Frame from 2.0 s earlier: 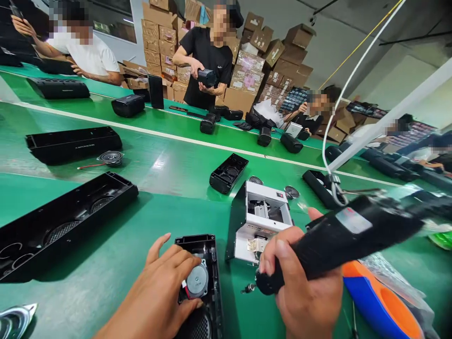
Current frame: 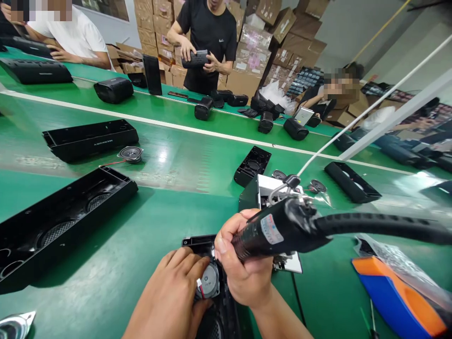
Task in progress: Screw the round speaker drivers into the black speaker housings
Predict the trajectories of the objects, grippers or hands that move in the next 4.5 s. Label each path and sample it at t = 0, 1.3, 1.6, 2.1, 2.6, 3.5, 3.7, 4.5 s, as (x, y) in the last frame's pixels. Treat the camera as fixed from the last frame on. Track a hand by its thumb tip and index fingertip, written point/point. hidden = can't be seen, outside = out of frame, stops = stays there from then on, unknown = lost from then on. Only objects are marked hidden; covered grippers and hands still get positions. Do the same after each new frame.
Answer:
black electric screwdriver: hidden outside (342, 337) outside (420, 337) outside outside outside
black speaker housing: (210, 294) (216, 313) (216, 312) (214, 312) (218, 300) (216, 312) (216, 312) (214, 316)
round speaker driver: (208, 280) (214, 284) (214, 285) (215, 284) (213, 284) (217, 284) stops
left hand: (200, 294)/(212, 274) (206, 297)/(221, 277) (203, 298)/(221, 272) (208, 297)/(222, 276) (202, 291)/(224, 274) (204, 303)/(223, 268) (205, 301)/(223, 267) (206, 296)/(224, 269)

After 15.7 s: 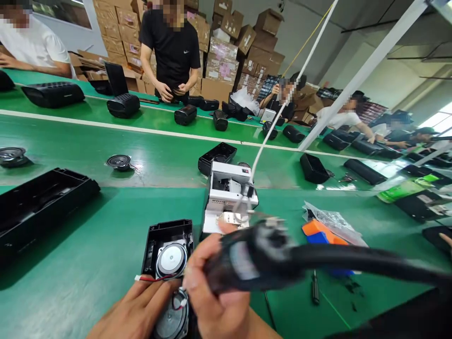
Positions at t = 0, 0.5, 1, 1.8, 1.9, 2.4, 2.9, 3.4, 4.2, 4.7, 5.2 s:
black electric screwdriver: hidden (305, 208) (317, 218) (273, 312) (268, 303) (255, 292) (246, 307) (271, 273) (308, 222) (299, 276) (263, 318)
black speaker housing: hidden (177, 274) (177, 272) (176, 288) (176, 289) (178, 288) (177, 288) (163, 272) (168, 268) (177, 279) (180, 287)
round speaker driver: hidden (175, 245) (175, 245) (172, 247) (172, 247) (173, 246) (174, 246) (161, 246) (165, 245) (172, 246) (175, 248)
round speaker driver: hidden (180, 290) (179, 291) (175, 295) (176, 296) (178, 295) (178, 295) (157, 285) (167, 286) (175, 294) (180, 293)

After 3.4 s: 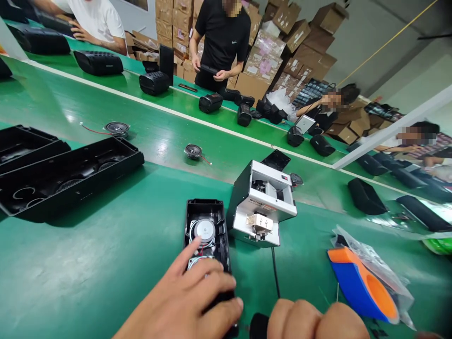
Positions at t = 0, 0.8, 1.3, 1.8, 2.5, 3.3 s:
black electric screwdriver: (333, 295) (389, 256) (380, 313) outside outside outside
black speaker housing: (208, 256) (216, 255) (209, 265) (207, 272) (208, 270) (206, 267)
round speaker driver: (203, 231) (213, 232) (205, 232) stops
round speaker driver: (203, 266) (216, 271) (206, 278) (206, 278) (207, 276) (205, 281)
left hand: (218, 314)/(237, 305) (258, 188)/(270, 188) (191, 291)/(216, 265) (191, 285)/(210, 275) (192, 288)/(212, 276) (174, 271)/(204, 249)

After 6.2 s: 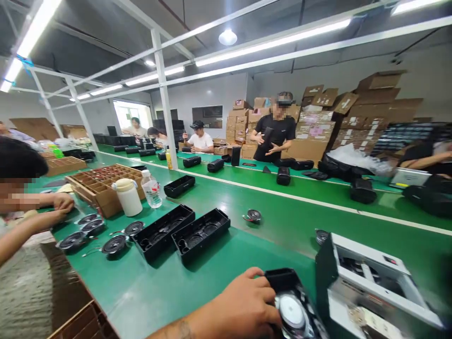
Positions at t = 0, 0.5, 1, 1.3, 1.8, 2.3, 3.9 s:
black electric screwdriver: hidden hidden outside outside (443, 315) outside hidden
black speaker housing: (295, 306) (295, 322) outside outside outside outside hidden
round speaker driver: (292, 312) (292, 338) outside outside outside outside hidden

